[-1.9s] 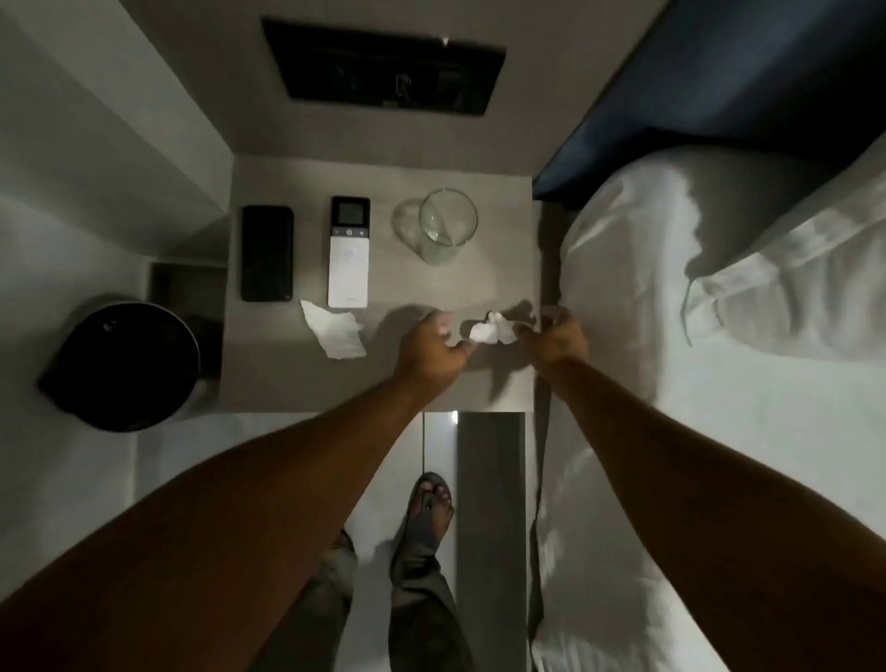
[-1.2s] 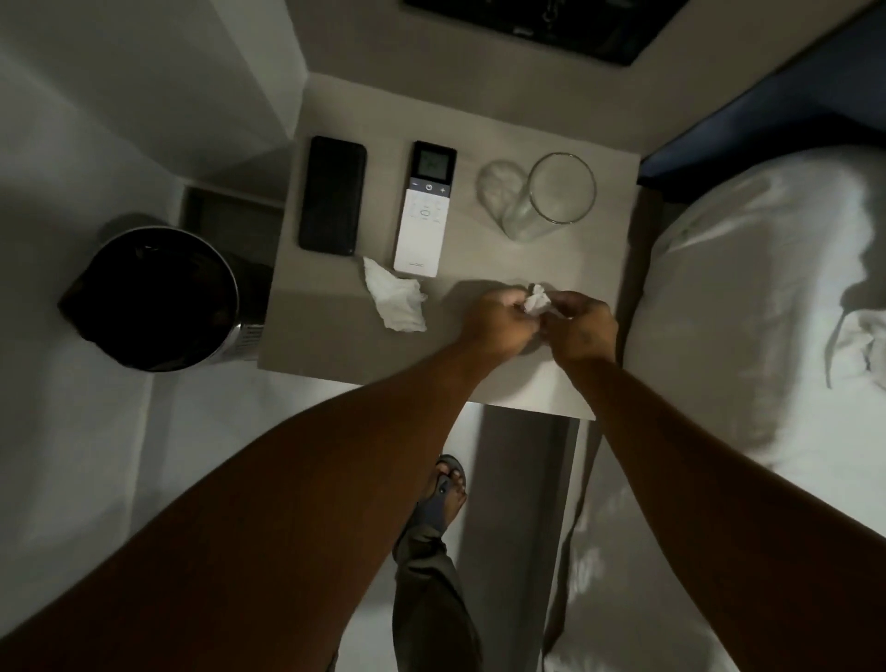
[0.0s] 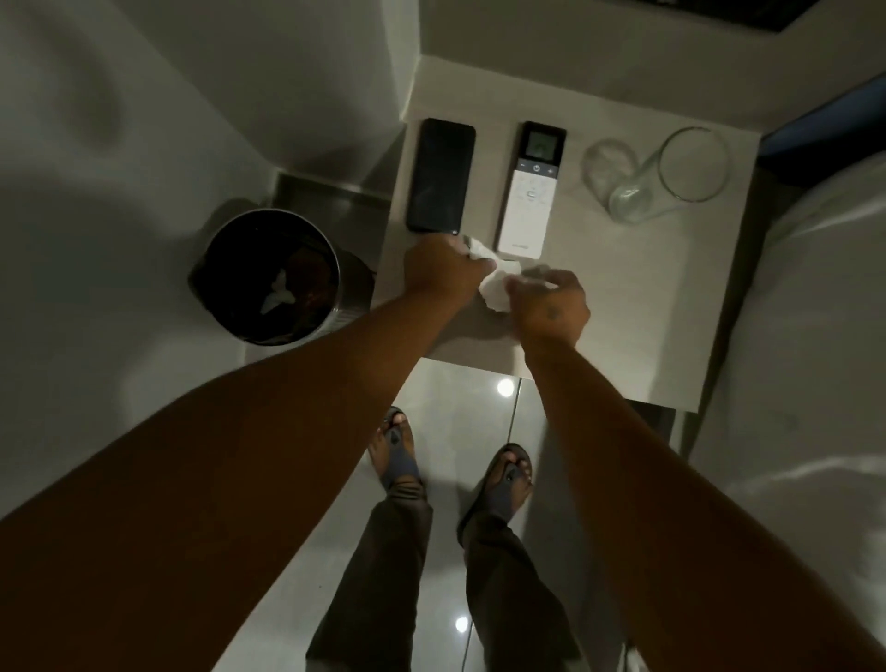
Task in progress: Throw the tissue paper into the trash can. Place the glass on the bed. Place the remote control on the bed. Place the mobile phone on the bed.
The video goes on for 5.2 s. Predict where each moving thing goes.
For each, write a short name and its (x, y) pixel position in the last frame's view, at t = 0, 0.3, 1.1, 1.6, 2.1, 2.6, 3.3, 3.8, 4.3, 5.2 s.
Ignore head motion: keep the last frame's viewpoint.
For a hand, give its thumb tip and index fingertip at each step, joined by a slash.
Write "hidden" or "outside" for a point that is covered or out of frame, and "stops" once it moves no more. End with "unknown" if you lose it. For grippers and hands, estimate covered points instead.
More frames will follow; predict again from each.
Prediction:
larger white tissue: (496, 276) (452, 270) (273, 280) stops
clear drinking glass: (671, 176) (671, 176) (671, 176) (671, 180) outside outside outside stops
white and black remote control: (532, 190) (532, 190) (532, 190) (532, 190) (532, 190) (532, 190) (532, 190) (533, 191) outside outside
left hand: (490, 259)/(469, 256) (446, 272)/(435, 275) (437, 234)/(425, 199) (655, 226)/(660, 170) outside outside (591, 225)/(580, 195) (517, 221)/(506, 202) (865, 477)/outside (695, 349)/(693, 332)
right hand: (506, 278)/(530, 275) (452, 287)/(463, 278) (555, 270)/(560, 265) (655, 212)/(695, 174) outside outside (672, 231)/(701, 235) (542, 214)/(547, 213) outside (868, 413)/outside

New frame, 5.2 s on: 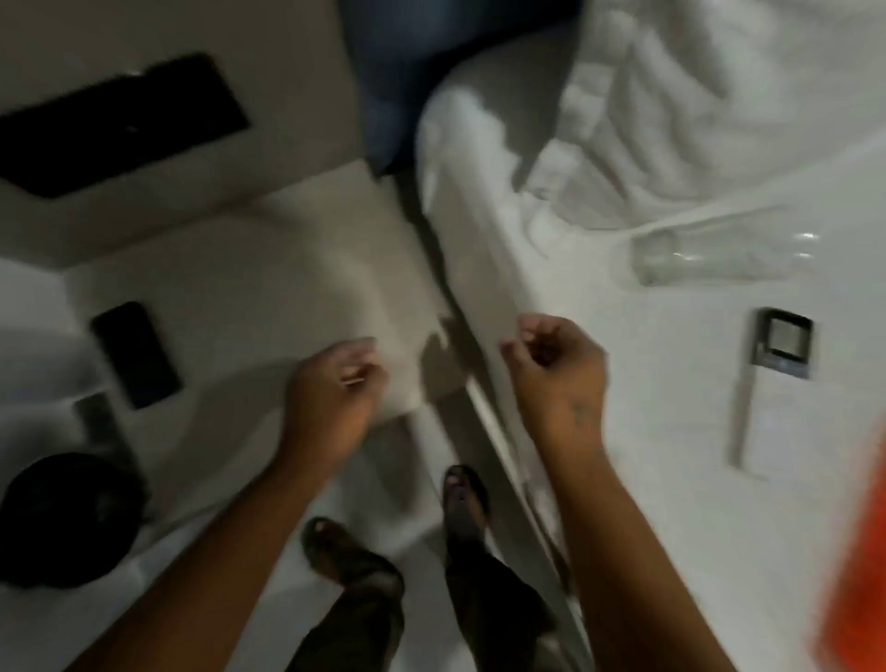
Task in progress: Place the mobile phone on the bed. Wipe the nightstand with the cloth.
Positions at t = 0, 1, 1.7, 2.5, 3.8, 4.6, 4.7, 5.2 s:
black mobile phone: (136, 355) (268, 347) (661, 374) (666, 365) stops
coral red cloth: outside outside outside outside (376, 300) (234, 321) (275, 390) (238, 348)
left hand: (354, 372)/(351, 358) (272, 371)/(262, 354) (644, 380)/(620, 372) outside (243, 391)/(222, 352) (230, 389)/(214, 354) (228, 390)/(213, 354) (237, 393)/(215, 353)
right hand: (480, 341)/(487, 327) (304, 346)/(309, 345) (686, 371)/(680, 388) outside (343, 295)/(360, 254) (242, 353)/(236, 312) (274, 414)/(264, 373) (291, 307)/(298, 273)

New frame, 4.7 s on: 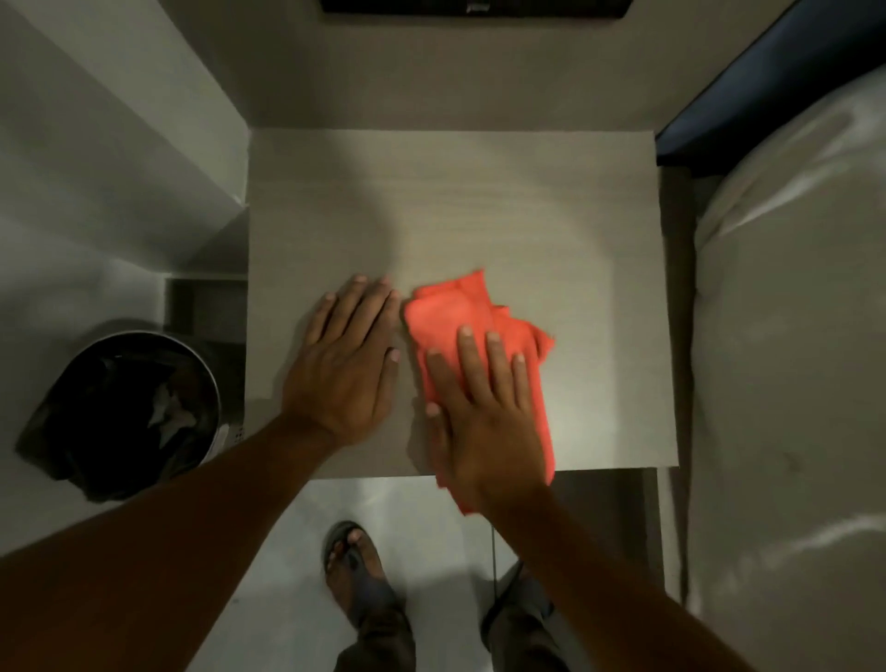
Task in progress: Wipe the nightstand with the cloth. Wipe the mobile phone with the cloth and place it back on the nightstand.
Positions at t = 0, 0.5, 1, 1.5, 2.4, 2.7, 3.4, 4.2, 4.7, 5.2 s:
black mobile phone: outside outside outside outside outside outside outside (338, 365) (380, 349) (397, 342)
coral red cloth: (478, 381) (468, 309) (433, 218) (447, 289) (489, 319) (729, 367) (729, 367) (452, 325) (415, 352) (429, 438)
left hand: (389, 347)/(384, 295) (397, 355)/(388, 295) (461, 239)/(437, 178) (434, 299)/(422, 242) (489, 333)/(469, 272) (683, 365)/(651, 302) outside (319, 377)/(325, 361) (377, 378)/(387, 365) (374, 361)/(376, 341)
right hand: (433, 400)/(440, 346) (520, 279)/(535, 240) (576, 286)/(581, 253) (568, 288)/(579, 252) (559, 293)/(568, 254) (822, 355)/(823, 284) outside (446, 300)/(455, 260) (433, 289)/(415, 284) (452, 346)/(429, 361)

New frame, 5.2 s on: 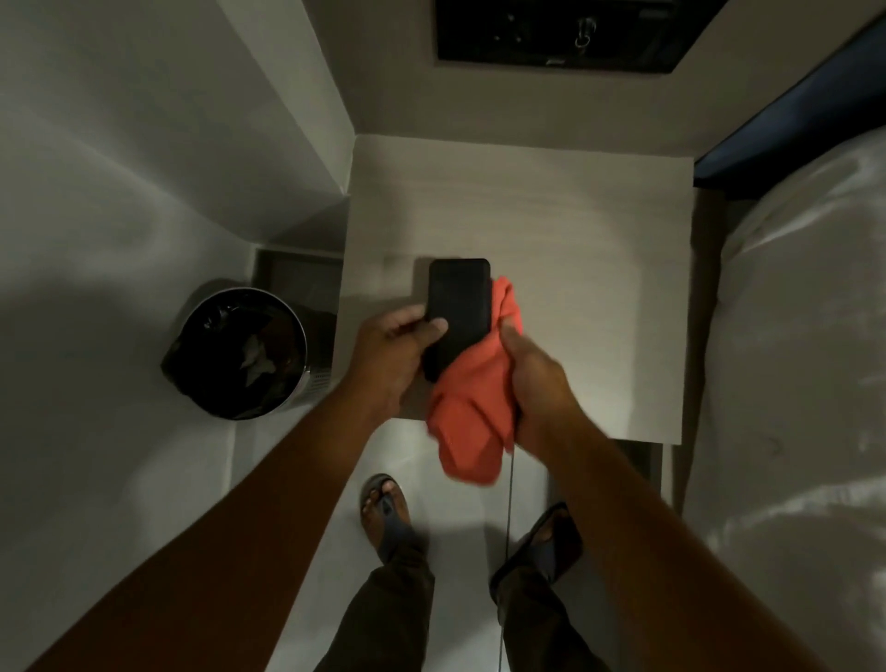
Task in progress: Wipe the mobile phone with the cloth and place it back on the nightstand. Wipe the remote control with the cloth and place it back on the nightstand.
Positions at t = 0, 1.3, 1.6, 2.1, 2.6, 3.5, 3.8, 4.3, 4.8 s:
white and black remote control: outside outside outside outside (523, 319) (499, 332) (529, 329) (499, 274) (491, 270)
black mobile phone: (457, 314) (395, 255) stops
coral red cloth: (478, 388) (560, 324) (560, 324) (560, 324) (560, 324) (531, 344) (554, 373) (584, 361) (581, 340)
left hand: (439, 326)/(440, 312) (579, 294)/(548, 254) outside outside (517, 343)/(516, 313) (491, 358)/(496, 326) (521, 362)/(525, 336) (484, 291)/(479, 274) (474, 283)/(471, 286)
right hand: (502, 320)/(481, 332) (756, 326)/(803, 302) outside outside (589, 322)/(603, 304) (536, 296)/(502, 304) (566, 307)/(533, 319) (608, 307)/(595, 307) (557, 321)/(572, 295)

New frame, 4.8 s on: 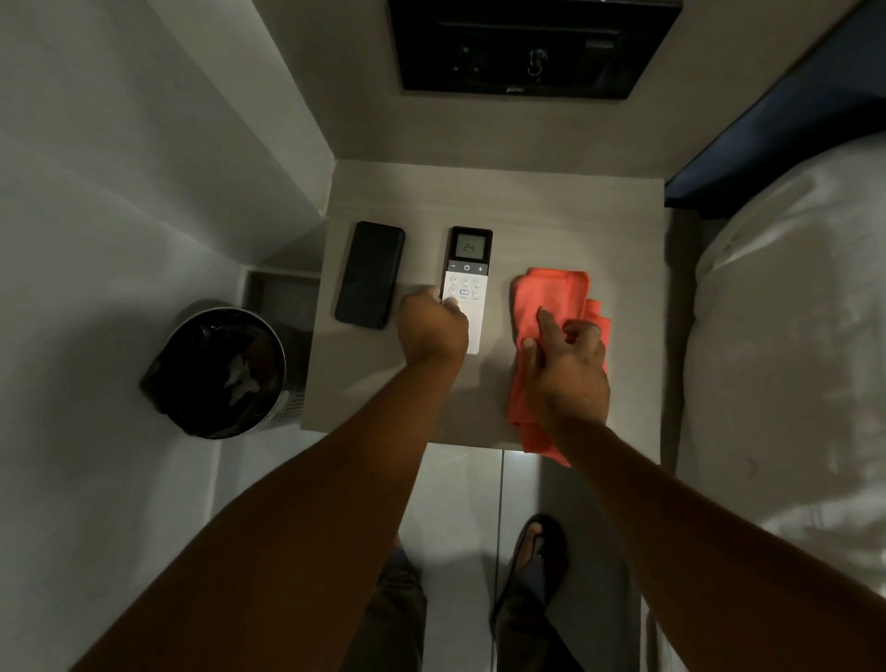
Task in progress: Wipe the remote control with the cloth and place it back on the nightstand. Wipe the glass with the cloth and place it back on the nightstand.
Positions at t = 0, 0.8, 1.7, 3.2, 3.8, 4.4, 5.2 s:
clear drinking glass: outside outside outside (566, 254) (616, 276) (575, 253) (586, 253)
coral red cloth: (556, 358) (579, 368) (579, 368) (587, 331) (598, 420) (615, 399) (617, 386)
left hand: (447, 301)/(446, 304) outside outside (585, 239)/(591, 272) (637, 299)/(596, 311) (602, 291)/(557, 243) (623, 396)/(606, 370)
right hand: (530, 338)/(547, 313) outside outside (629, 290)/(608, 274) (624, 357)/(592, 356) (630, 394)/(640, 348) (620, 347)/(610, 348)

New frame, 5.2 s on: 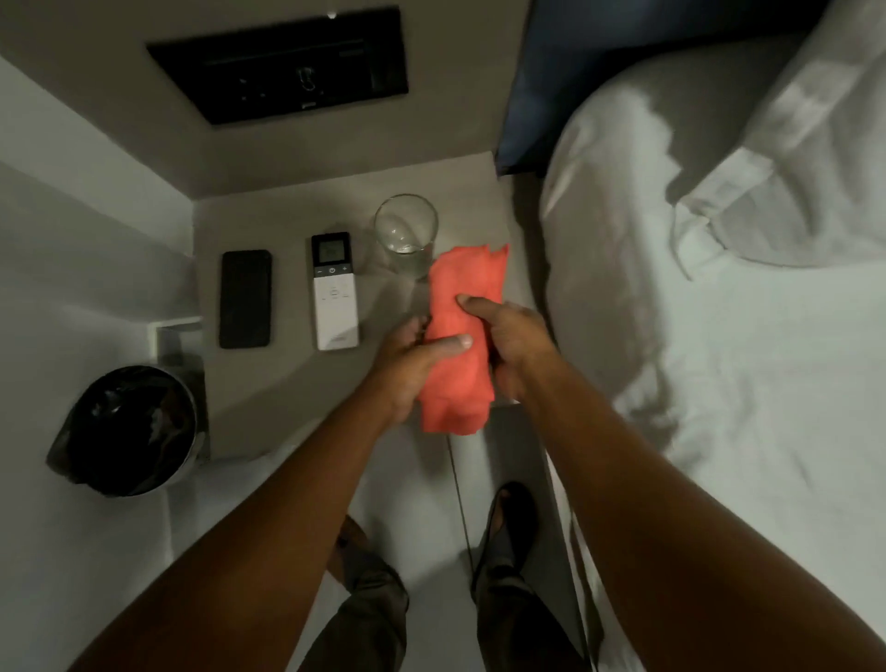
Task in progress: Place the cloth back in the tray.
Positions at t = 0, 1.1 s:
coral red cloth: (461, 338) outside
left hand: (470, 346)/(460, 328) outside
right hand: (452, 304)/(457, 308) outside

